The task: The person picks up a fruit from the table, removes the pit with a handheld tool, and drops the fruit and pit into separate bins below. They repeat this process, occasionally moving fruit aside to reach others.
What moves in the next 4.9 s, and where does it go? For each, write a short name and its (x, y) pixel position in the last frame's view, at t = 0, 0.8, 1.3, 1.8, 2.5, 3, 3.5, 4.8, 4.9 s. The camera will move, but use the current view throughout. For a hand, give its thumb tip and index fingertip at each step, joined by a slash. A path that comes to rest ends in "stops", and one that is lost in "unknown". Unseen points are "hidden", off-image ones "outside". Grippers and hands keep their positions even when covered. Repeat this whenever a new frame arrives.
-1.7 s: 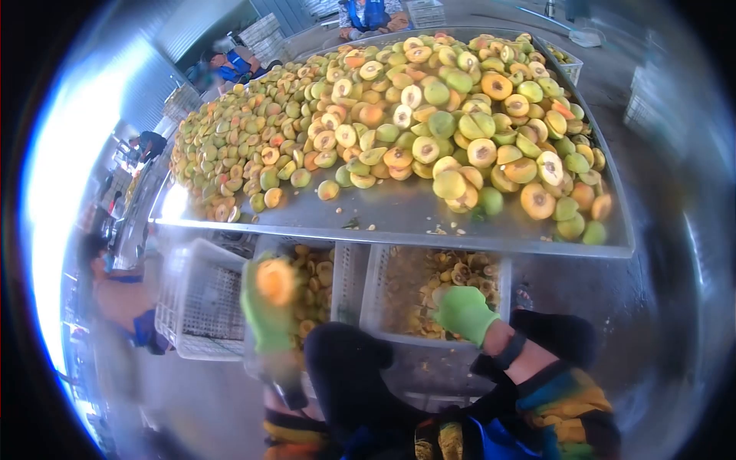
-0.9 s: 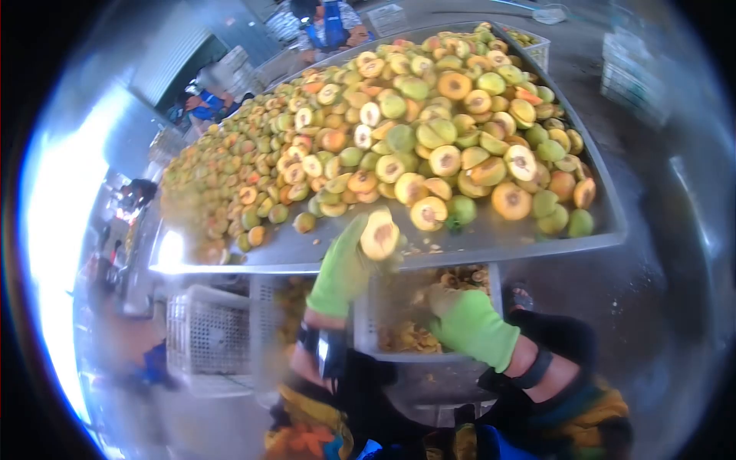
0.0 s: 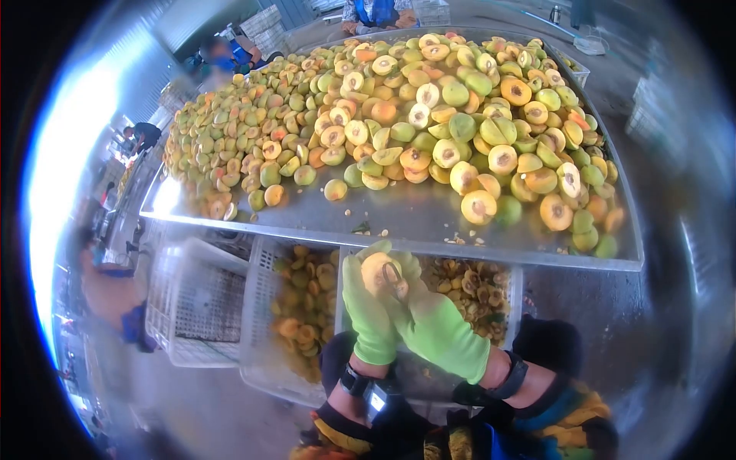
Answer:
metal pitting tool: (392, 277) (404, 291) (424, 303) (463, 318) (521, 239) (465, 253) (418, 260) (419, 292) (421, 292)
pale yellow peach half: (381, 274) (400, 274) (411, 280) hidden hidden hidden hidden hidden hidden
yellow peach half: (478, 207) (478, 207) (478, 207) (478, 207) (486, 216) (454, 247) (409, 261) (416, 276) (428, 270)
left hand: (364, 259)/(386, 242) (382, 249)/(411, 243) (411, 253)/(436, 268) (294, 262)/(276, 243) (488, 217)/(473, 207) (439, 235)/(453, 212) (399, 247)/(410, 231) (401, 254)/(417, 252) (421, 255)/(431, 252)
right hand: (392, 303)/(395, 293) (398, 311)/(404, 295) (424, 316)/(436, 336) (465, 322)/(467, 318) (522, 256)/(529, 258) (469, 271)/(468, 266) (413, 283)/(424, 280) (417, 301)/(410, 304) (419, 300)/(412, 309)

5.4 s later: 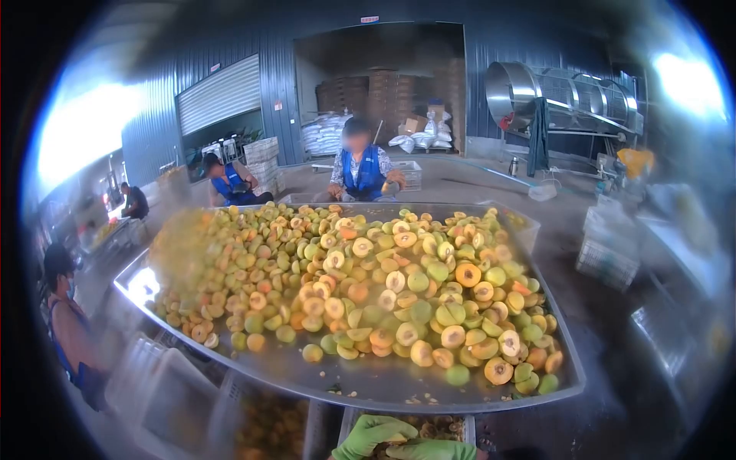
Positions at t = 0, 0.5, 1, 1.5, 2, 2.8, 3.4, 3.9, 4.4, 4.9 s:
metal pitting tool: (390, 437) (394, 438) (429, 454) (430, 446) (413, 411) (382, 412) hidden hidden (431, 426) (396, 411)
yellow peach half: (388, 422) (383, 423) (307, 405) hidden hidden hidden hidden hidden hidden hidden
yellow peach half: hidden hidden hidden hidden (386, 389) (379, 408) hidden hidden hidden hidden
orange peach half: (382, 338) (382, 338) (382, 338) (382, 338) (389, 367) (360, 373) (360, 373) (360, 373) (381, 374) (395, 403)
left hand: (405, 430)/(413, 431) (392, 412)/(402, 414) (284, 391)/(303, 383) (358, 320)/(364, 332) (381, 388)/(389, 384) (369, 398)/(383, 393) (408, 413)/(413, 419) (272, 395)/(252, 385) (374, 374)/(366, 366) (372, 391)/(393, 391)
right hand: (394, 442)/(391, 453) (399, 451)/outside outside/(437, 456) (428, 452)/(434, 449) (411, 419)/(418, 418) (383, 422)/(388, 427) (401, 435)/(403, 448) (427, 458)/(431, 452) (425, 435)/(427, 431) (395, 425)/(405, 422)

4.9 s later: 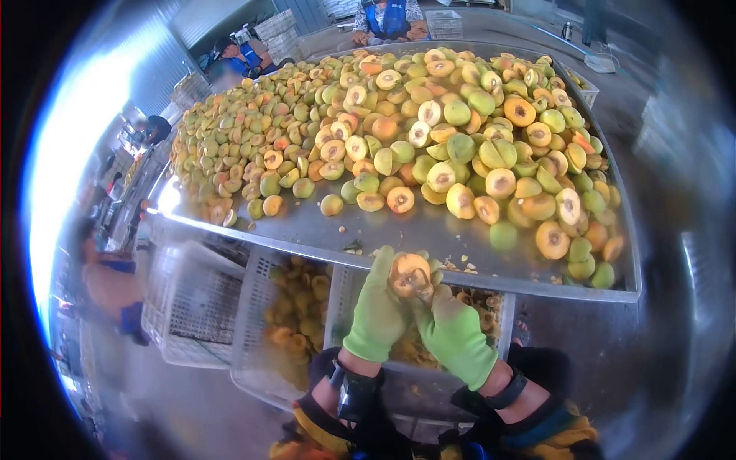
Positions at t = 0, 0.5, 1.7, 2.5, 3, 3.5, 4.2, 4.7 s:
metal pitting tool: (417, 283) (401, 294) (476, 330) (416, 285) (410, 285) (418, 306) (411, 313) (428, 327)
orange peach half: (400, 199) (400, 199) (407, 196) (409, 279) (406, 278) (418, 287) (419, 298) (326, 289)
left hand: (384, 252)/(416, 253) (385, 247)/(416, 261) (410, 203)/(398, 179) (374, 252)/(415, 253) (377, 253)/(410, 254) (400, 264)/(426, 271) (421, 272)/(435, 292) (325, 279)/(332, 276)
right hand: (415, 303)/(428, 299) (405, 302)/(412, 322) (476, 339)/(476, 336) (414, 302)/(422, 305) (405, 312)/(403, 307) (409, 324)/(421, 313) (407, 322)/(413, 346) (432, 346)/(432, 334)

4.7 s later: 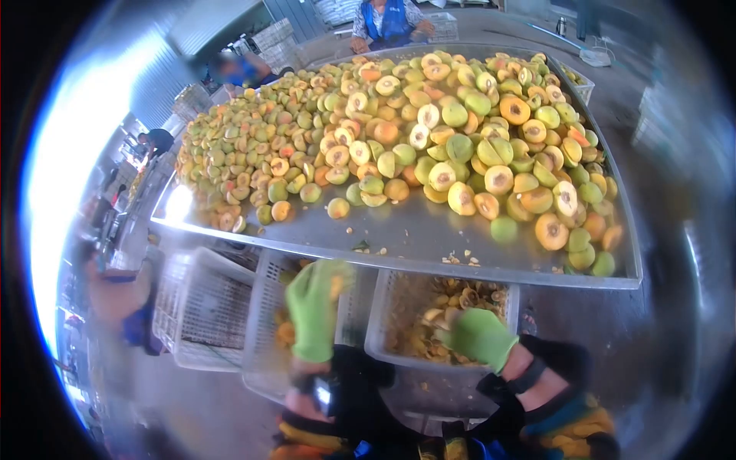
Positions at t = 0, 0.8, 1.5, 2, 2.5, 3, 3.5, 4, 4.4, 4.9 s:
metal pitting tool: (435, 320) (426, 291) (420, 281) (412, 282) (425, 278) (438, 273) (452, 268) (406, 266) (404, 269) (400, 272)
small yellow-green peach half: (338, 208) (359, 211) (418, 269) (411, 272) hidden hidden hidden hidden hidden hidden
large yellow peach half: (461, 199) (461, 199) (461, 199) (461, 199) (461, 199) (446, 217) (422, 243) (389, 253) (394, 264) (396, 265)
left hand: (335, 274)/(342, 271) (358, 205)/(362, 195) (397, 244)/(422, 244) (401, 247)/(425, 257) (330, 273)/(327, 263) (469, 200)/(455, 202) (423, 251)/(428, 228) (367, 241)/(395, 237) (378, 247)/(397, 238) (379, 244)/(399, 239)
right hand: (440, 338)/(439, 326) (428, 307)/(440, 300) (413, 292)/(423, 289) (410, 293)/(411, 313) (454, 340)/(448, 335) (472, 333)/(473, 331) (445, 281)/(455, 280) (406, 280)/(418, 275) (396, 288)/(406, 280) (390, 286)/(394, 293)

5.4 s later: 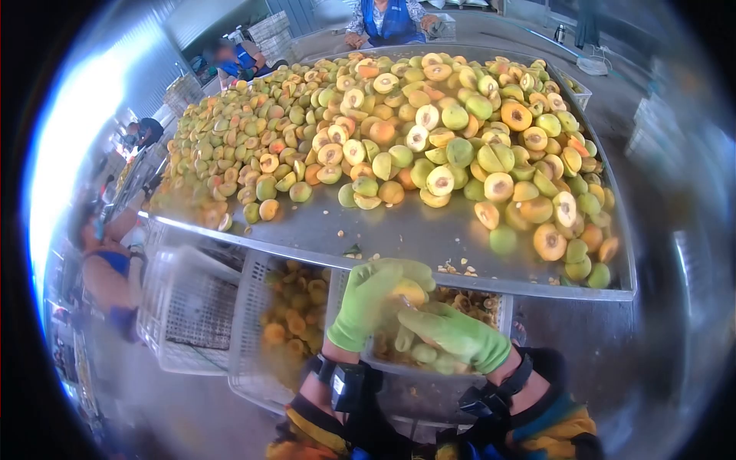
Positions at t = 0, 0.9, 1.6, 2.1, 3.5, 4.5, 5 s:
metal pitting tool: (404, 304) hidden hidden (425, 280) (425, 308) (444, 298) (453, 293)
orange-fleshed peach half: (486, 215) (486, 215) (469, 229) (411, 270) (429, 298) hidden hidden
green peach half: (503, 239) (503, 239) (503, 239) (503, 239) (503, 239) (511, 237) (436, 288)
left hand: (395, 261)/(416, 262) (270, 280)/(265, 266) (475, 230)/(472, 215) (375, 249)/(416, 241) (429, 270)/(445, 283) (527, 250)/(510, 234) (417, 266)/(440, 258)
right hand: (409, 306)/(409, 340) (450, 353)/(449, 345) (475, 343)/(470, 336) (426, 300)/(432, 284) (429, 317)/(430, 350) (481, 352)/(479, 348) (448, 311)/(459, 306)

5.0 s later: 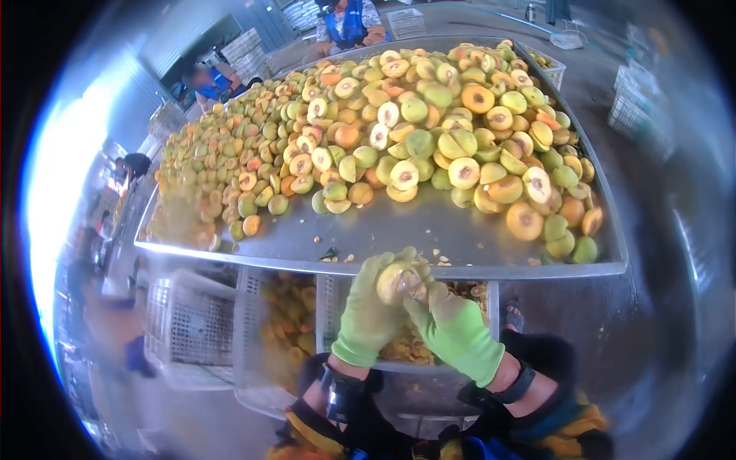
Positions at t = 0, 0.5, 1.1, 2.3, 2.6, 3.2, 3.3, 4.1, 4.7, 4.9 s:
metal pitting tool: (412, 285) (377, 292) (386, 301) (365, 335) hidden hidden hidden (361, 284) (361, 295) (368, 298)
green peach half: (397, 282) (372, 282) (383, 288) (349, 284) hidden hidden hidden hidden hidden hidden
green-yellow peach half: (335, 191) (335, 191) (335, 191) (335, 191) (335, 191) (335, 191) (332, 226) (351, 277) (365, 284) (376, 286)
left hand: (371, 261)/(396, 251) (348, 258)/(377, 258) (378, 257)/(399, 270) (325, 255)/(359, 254) (228, 305)/(221, 293) (336, 202)/(333, 199) (333, 225)/(334, 212) (335, 271)/(343, 255) (344, 262)/(375, 267) (351, 262)/(381, 268)
right hand: (408, 303)/(421, 297) (376, 314)/(387, 306) (381, 325)/(395, 318) (377, 348)/(383, 368) (419, 349)/(422, 342) (430, 327)/(434, 322) (406, 314)/(412, 310) (355, 312)/(355, 301) (355, 308)/(365, 313) (365, 309)/(377, 329)

